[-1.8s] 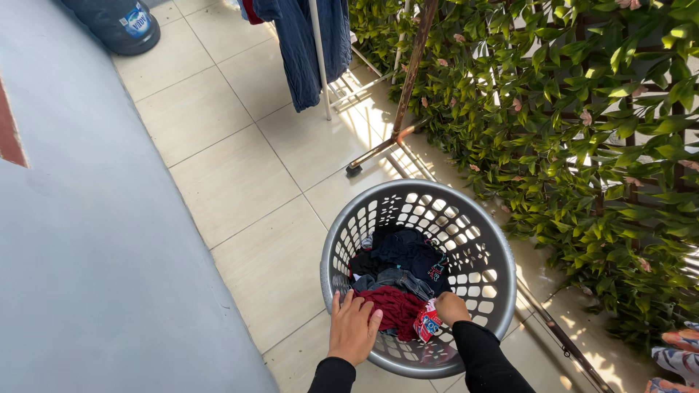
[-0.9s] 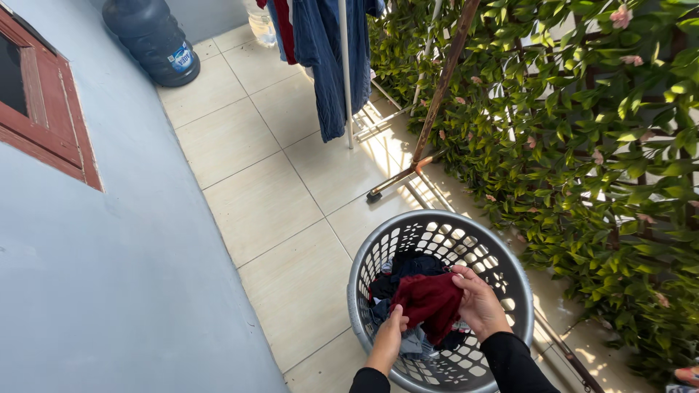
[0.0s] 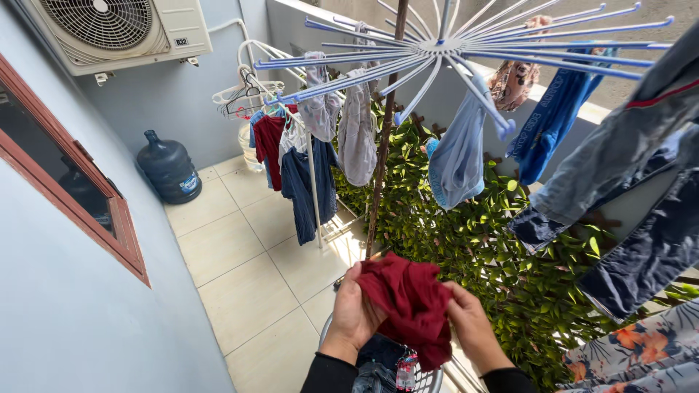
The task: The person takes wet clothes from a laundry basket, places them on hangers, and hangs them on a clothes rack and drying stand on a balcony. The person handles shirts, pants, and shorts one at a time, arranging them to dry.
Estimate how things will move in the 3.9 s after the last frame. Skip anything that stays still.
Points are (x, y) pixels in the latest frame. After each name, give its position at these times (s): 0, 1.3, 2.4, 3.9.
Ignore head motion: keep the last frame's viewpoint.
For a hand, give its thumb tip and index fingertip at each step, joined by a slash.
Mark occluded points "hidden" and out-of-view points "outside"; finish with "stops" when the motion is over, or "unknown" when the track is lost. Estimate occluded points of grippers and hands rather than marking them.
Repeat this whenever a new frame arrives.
dark red T-shirt: (408, 306) outside (466, 344) outside
left hand: (357, 266)/(389, 264) (443, 278)/(460, 276) (430, 279)/(449, 274) (486, 338)/outside
right hand: (438, 294)/(429, 289) (557, 368)/(542, 310) (529, 339)/(506, 314) outside/(629, 315)

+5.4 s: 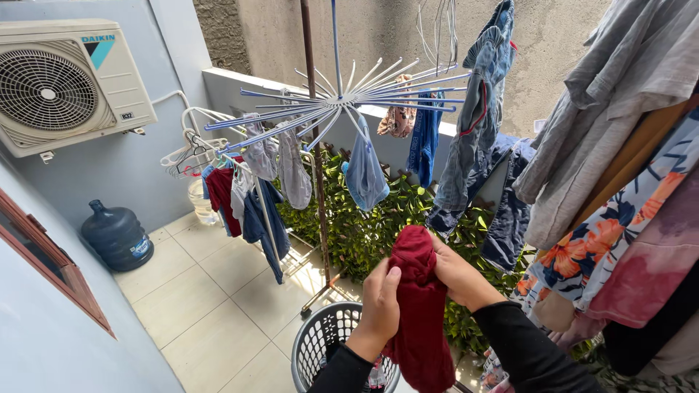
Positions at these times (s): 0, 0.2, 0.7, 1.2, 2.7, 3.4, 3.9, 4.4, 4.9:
dark red T-shirt: (418, 306) (427, 297) (396, 304) (372, 299) (367, 303) (383, 309) (393, 294) (415, 288) (441, 252)
left hand: (400, 265)/(407, 269) (411, 268)/(419, 261) (383, 245)/(392, 251) (378, 245)/(390, 252) (361, 220)/(376, 233) (369, 251)/(379, 240) (384, 228)/(400, 225) (400, 270)/(410, 264) (379, 272)/(383, 254)
right hand: (419, 250)/(411, 234) (420, 256)/(418, 233) (429, 263)/(429, 259) (398, 278)/(389, 281) (469, 262)/(468, 261) (396, 269)/(398, 268) (398, 267)/(390, 260) (434, 236)/(421, 220) (478, 209)/(466, 190)

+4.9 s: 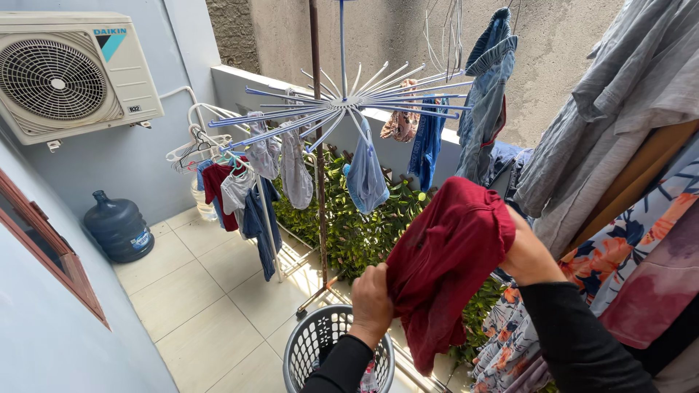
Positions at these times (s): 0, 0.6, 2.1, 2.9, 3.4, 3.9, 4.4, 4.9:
dark red T-shirt: (446, 262) (449, 248) (419, 233) (458, 278) (494, 293) (506, 308) (553, 315) (509, 207)
white plastic hanger: hidden outside (468, 125) (454, 200) (486, 224) (541, 233) (540, 205) (506, 93)
left hand: (381, 279)/(386, 261) (398, 151)/(399, 146) (435, 134)/(447, 128) (374, 185)/(369, 185) (396, 220)/(390, 216) (481, 220)/(479, 195) (466, 193)/(475, 182) (434, 188)/(429, 171)
right hand: (485, 220)/(473, 201) (557, 93)/(570, 80) (471, 180)/(466, 131) (485, 204)/(483, 214) (510, 222)/(524, 233) (541, 221)/(542, 236) (631, 248)/(617, 232) (551, 89)/(561, 96)

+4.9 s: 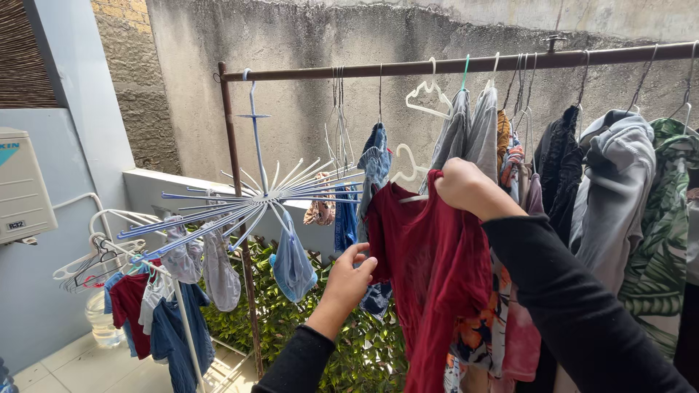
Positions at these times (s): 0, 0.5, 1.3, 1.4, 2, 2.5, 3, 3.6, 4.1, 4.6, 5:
dark red T-shirt: (431, 267) (426, 243) (421, 177) (419, 172) (426, 192) stops
white plastic hanger: (413, 183) (439, 110) (446, 83) (445, 82) hidden hidden hidden hidden hidden hidden hidden
navy T-shirt with print: hidden hidden hidden hidden hidden outside outside outside outside (304, 361) (328, 343)
left hand: (373, 259)/(367, 245) (346, 269)/(349, 267) (338, 270)/(344, 270) (336, 269)/(343, 270) (325, 312)/(334, 317) outside outside outside outside (295, 388)/(291, 373) (286, 315)/(303, 308)
right hand: (441, 180)/(449, 183) (440, 129)/(443, 129) (431, 104)/(438, 99) (432, 108)/(444, 97) (396, 310)/(410, 307) outside outside outside outside (337, 326)/(328, 321) (344, 331)/(353, 288)

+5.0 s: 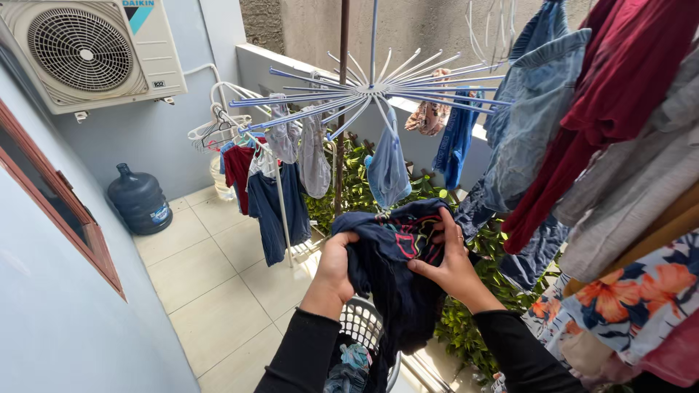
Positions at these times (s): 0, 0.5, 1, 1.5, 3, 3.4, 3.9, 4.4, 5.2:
navy T-shirt with print: (395, 273) (439, 286) (422, 273) (399, 285) (401, 311) (434, 334) (396, 316) (398, 299) (414, 358)
left hand: (355, 233)/(375, 231) (370, 247)/(353, 263) (436, 346)/(403, 311) (385, 242)/(389, 238) (395, 307)/(409, 283) (414, 325)/(407, 259) (393, 266)/(406, 269) (364, 250)/(377, 251) (375, 287)/(378, 294)
right hand: (416, 264)/(436, 221) (472, 230)/(456, 230) (471, 220)/(459, 221) (404, 281)/(417, 249) (430, 278)/(420, 272) (437, 265)/(422, 260) (434, 266)/(430, 255) (454, 281)/(449, 283) (435, 300)/(417, 305)

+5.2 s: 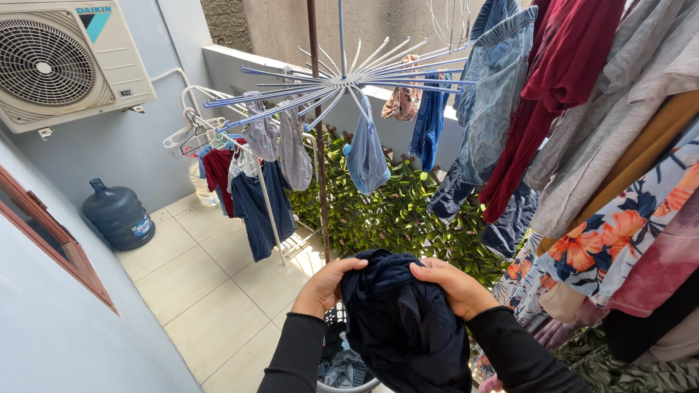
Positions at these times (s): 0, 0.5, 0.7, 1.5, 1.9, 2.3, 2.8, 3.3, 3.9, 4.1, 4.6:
navy T-shirt with print: (406, 319) (422, 291) (416, 285) (400, 286) (425, 274) (416, 290) (384, 300) (385, 302) (445, 257) (425, 261) (394, 228)
left hand: (365, 262)/(369, 268) (409, 257)/(394, 283) (368, 234)/(370, 261) (401, 238)/(416, 231) (403, 257)/(404, 250) (368, 300)/(362, 296) (385, 230)/(397, 225) (366, 236)/(377, 228) (381, 251)/(386, 258) (332, 217)/(340, 214) (427, 138)/(424, 121)
right hand: (420, 265)/(405, 272) (457, 231)/(424, 242) (464, 234)/(450, 240) (388, 255)/(379, 257) (448, 213)/(431, 212) (509, 185)/(512, 179) (442, 243)/(440, 239) (412, 255)/(400, 249) (466, 229)/(451, 205) (515, 212)/(499, 197) outside

